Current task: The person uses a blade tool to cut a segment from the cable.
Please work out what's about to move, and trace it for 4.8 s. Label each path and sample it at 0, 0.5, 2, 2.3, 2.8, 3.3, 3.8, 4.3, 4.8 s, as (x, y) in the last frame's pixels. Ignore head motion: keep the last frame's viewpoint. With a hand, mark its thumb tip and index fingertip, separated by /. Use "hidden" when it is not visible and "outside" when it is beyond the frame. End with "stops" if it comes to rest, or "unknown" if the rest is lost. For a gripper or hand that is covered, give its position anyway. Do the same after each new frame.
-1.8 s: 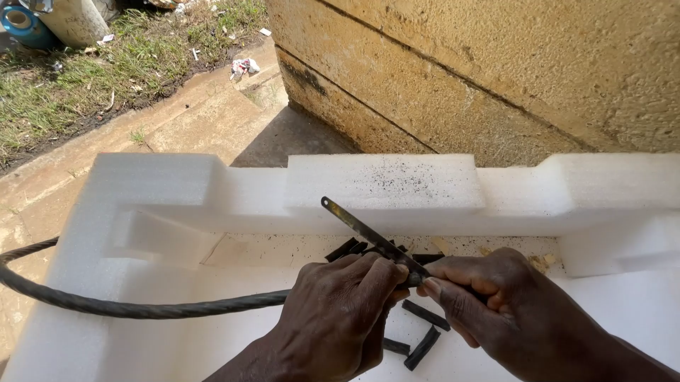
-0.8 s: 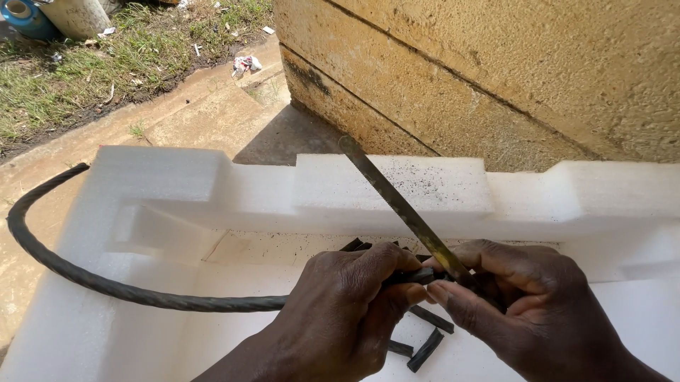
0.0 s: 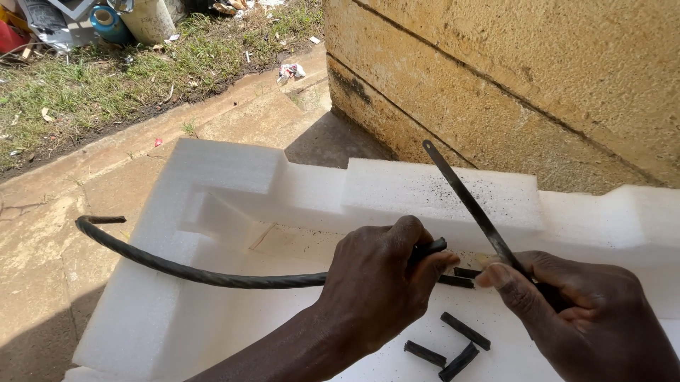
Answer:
hacksaw blade: (491, 233) (531, 177) (466, 189) (481, 180) (476, 212) (459, 231) (457, 230) (439, 215) (447, 227)
long black cable: (212, 279) (211, 268) (186, 287) (191, 281) (199, 276) (198, 277) (189, 286) (198, 287) (197, 287)
short black cable piece: (442, 310) (414, 321) stops
left hand: (453, 254)/(422, 252) (423, 228)/(412, 231) (429, 225)/(424, 221) (427, 224)/(416, 221) (422, 220)/(412, 227) (421, 223)/(409, 222) (413, 224)/(403, 227) (404, 231)/(410, 222) (400, 232)/(408, 223)
right hand: (498, 279)/(482, 281) (509, 190)/(504, 191) (436, 192)/(461, 231) (450, 181)/(487, 224) (483, 227)/(458, 198) (469, 246)/(434, 206) (469, 247)/(428, 200) (481, 268)/(447, 211) (493, 286)/(456, 228)

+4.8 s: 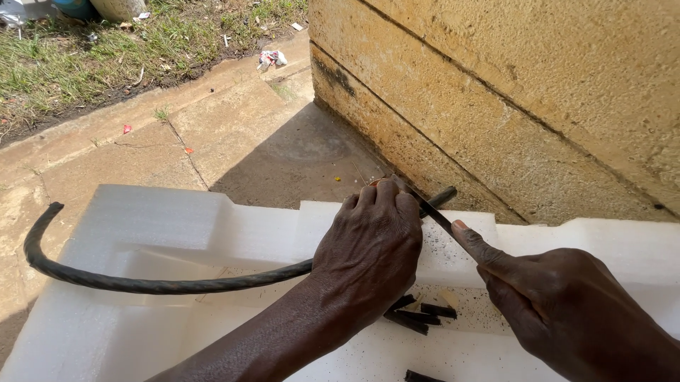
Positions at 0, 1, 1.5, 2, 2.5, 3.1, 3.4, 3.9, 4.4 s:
hacksaw blade: (444, 224) (449, 228) (444, 230) (450, 233) (450, 232) (441, 221) (424, 206) (432, 219) (442, 232)
long black cable: (175, 288) (177, 274) (168, 278) (175, 275) (178, 273) stops
left hand: (395, 228)/(404, 219) (382, 235)/(399, 221) (386, 233)/(399, 225) (390, 238)/(404, 229) (390, 245)/(404, 228) (416, 228)/(405, 223) (401, 238)/(404, 235) (393, 251)/(402, 235) (394, 251)/(404, 235)
right hand: (488, 284)/(454, 225) (495, 289)/(462, 228) (495, 297)/(458, 238) (501, 296)/(462, 236) (498, 296)/(462, 236) (484, 276)/(447, 217) (463, 254)/(428, 207) (470, 280)/(441, 219) (492, 302)/(459, 237)

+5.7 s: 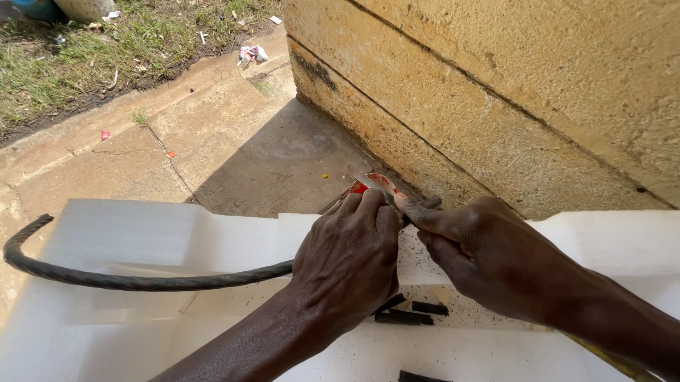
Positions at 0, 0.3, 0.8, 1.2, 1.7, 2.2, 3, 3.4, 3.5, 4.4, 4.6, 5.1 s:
hacksaw blade: (387, 196) (403, 210) (405, 213) (429, 230) (430, 227) (433, 225) (406, 222) (476, 267) (466, 264) (431, 224) (393, 200) (405, 205)
long black cable: (151, 283) (156, 284) (162, 286) (161, 287) (166, 283) (169, 280) (160, 290) (172, 279) (171, 277) (172, 273) (175, 271) (168, 268)
left hand: (378, 244)/(383, 236) (384, 247)/(392, 236) (388, 255)/(396, 242) (384, 250)/(393, 244) (391, 240)/(397, 241) (394, 237)/(399, 238) (380, 250)/(393, 246) (418, 234)/(402, 236) (420, 241)/(399, 239) (387, 228)/(388, 224) (389, 221)/(396, 223) (387, 229)/(394, 228)
right hand: (424, 235)/(392, 230) (451, 268)/(415, 218) (449, 264)/(409, 224) (495, 292)/(448, 233) (495, 278)/(441, 233) (492, 271)/(440, 237) (478, 298)/(434, 256) (524, 318)/(490, 289) (534, 318)/(503, 286) (497, 293)/(450, 225) (444, 259)/(407, 209) (458, 270)/(419, 218)

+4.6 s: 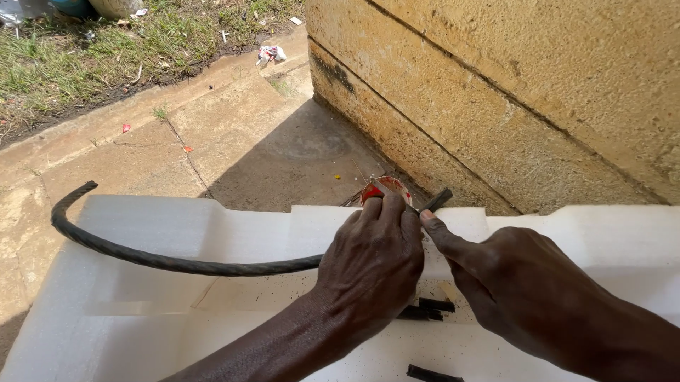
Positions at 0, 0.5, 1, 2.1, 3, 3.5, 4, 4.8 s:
hacksaw blade: (410, 208) (423, 214) (425, 214) (430, 369) (430, 369) (430, 369) (430, 369) (515, 243)
long black cable: (191, 266) (185, 263) (193, 258) (188, 270) (162, 281) (145, 301) (158, 278) (171, 286)
short black cable piece: hidden hidden hidden (481, 233) (448, 229) (402, 231) (430, 225) (443, 205)
left hand: (404, 229)/(410, 231) (401, 236)/(409, 236) (416, 232)/(409, 231) (446, 253)/(447, 239) (422, 218)/(422, 225) (379, 205)/(382, 208) (402, 209)/(408, 215) (388, 229)/(390, 228)
right hand: (457, 270)/(422, 218) (472, 282)/(434, 228) (469, 284)/(433, 226) (493, 253)/(506, 201) unknown

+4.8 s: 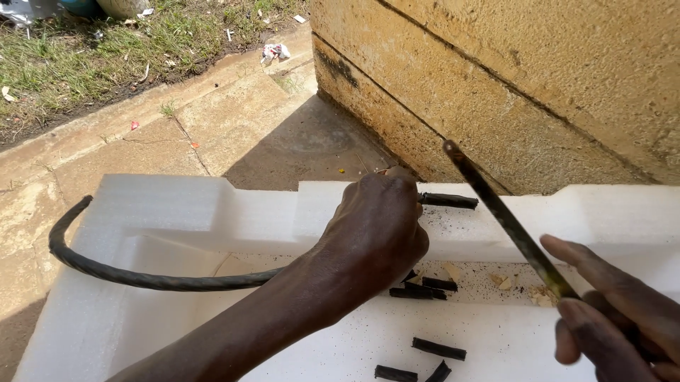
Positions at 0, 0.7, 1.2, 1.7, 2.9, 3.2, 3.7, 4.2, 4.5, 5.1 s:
hacksaw blade: (523, 240) (418, 184) (416, 188) (418, 189) (533, 285) (497, 185) (460, 191) (421, 188) (444, 223) (410, 186)
long black cable: (175, 283) (147, 321) (140, 325) (137, 333) (122, 338) (128, 343) (160, 370) (98, 381) stops
short black cable piece: (449, 201) (453, 187) (450, 190) (454, 192) (454, 191) (472, 200) (451, 207) (453, 184) (453, 198) (452, 194)
left hand: (393, 226)/(395, 225) (398, 220)/(402, 216) (407, 219)/(406, 222) (408, 219)/(407, 225) (418, 199)/(419, 217) (433, 205)/(430, 232) (409, 242)/(409, 236) (406, 223)/(401, 236) (405, 222)/(398, 236) (413, 225)/(400, 236)
right hand: (573, 310)/(548, 247) (455, 231)/(418, 208) (450, 229)/(414, 187) (458, 243)/(423, 192) (629, 378)/(605, 285) (488, 223)/(485, 204) (459, 215)/(466, 222) (463, 254)/(432, 195) (488, 280)/(454, 226) (455, 243)/(424, 195)

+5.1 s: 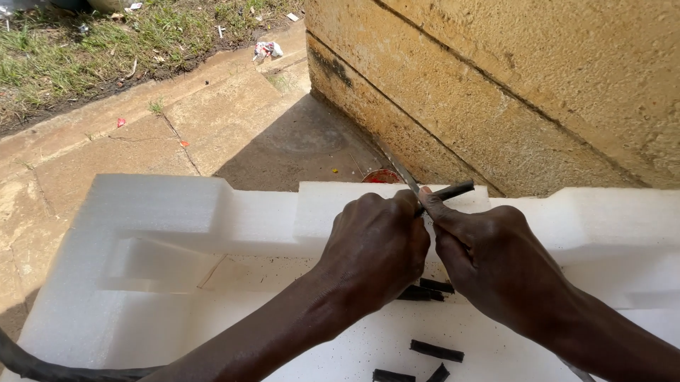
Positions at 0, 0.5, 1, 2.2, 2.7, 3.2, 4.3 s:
hacksaw blade: (410, 183) (414, 184) (478, 247) (431, 260) (398, 296) (390, 303) (395, 277)
long black cable: (96, 376) (96, 374) (12, 364) (391, 312) (133, 356) (154, 325) (165, 292)
short black cable piece: (452, 191) (455, 194) (455, 200) (429, 291) (426, 282) (421, 277) hidden
left hand: (413, 221)/(401, 232) (418, 228)/(404, 244) (415, 229)/(414, 239) (406, 327)/(403, 323) (397, 329)/(381, 310) (400, 313)/(386, 329) (422, 305)/(402, 325)
right hand: (453, 239)/(424, 192) (454, 251)/(430, 198) (538, 307)/(508, 248) (472, 310)/(477, 327) (442, 355)/(429, 300) (456, 376)/(423, 326) (458, 371)/(422, 312)

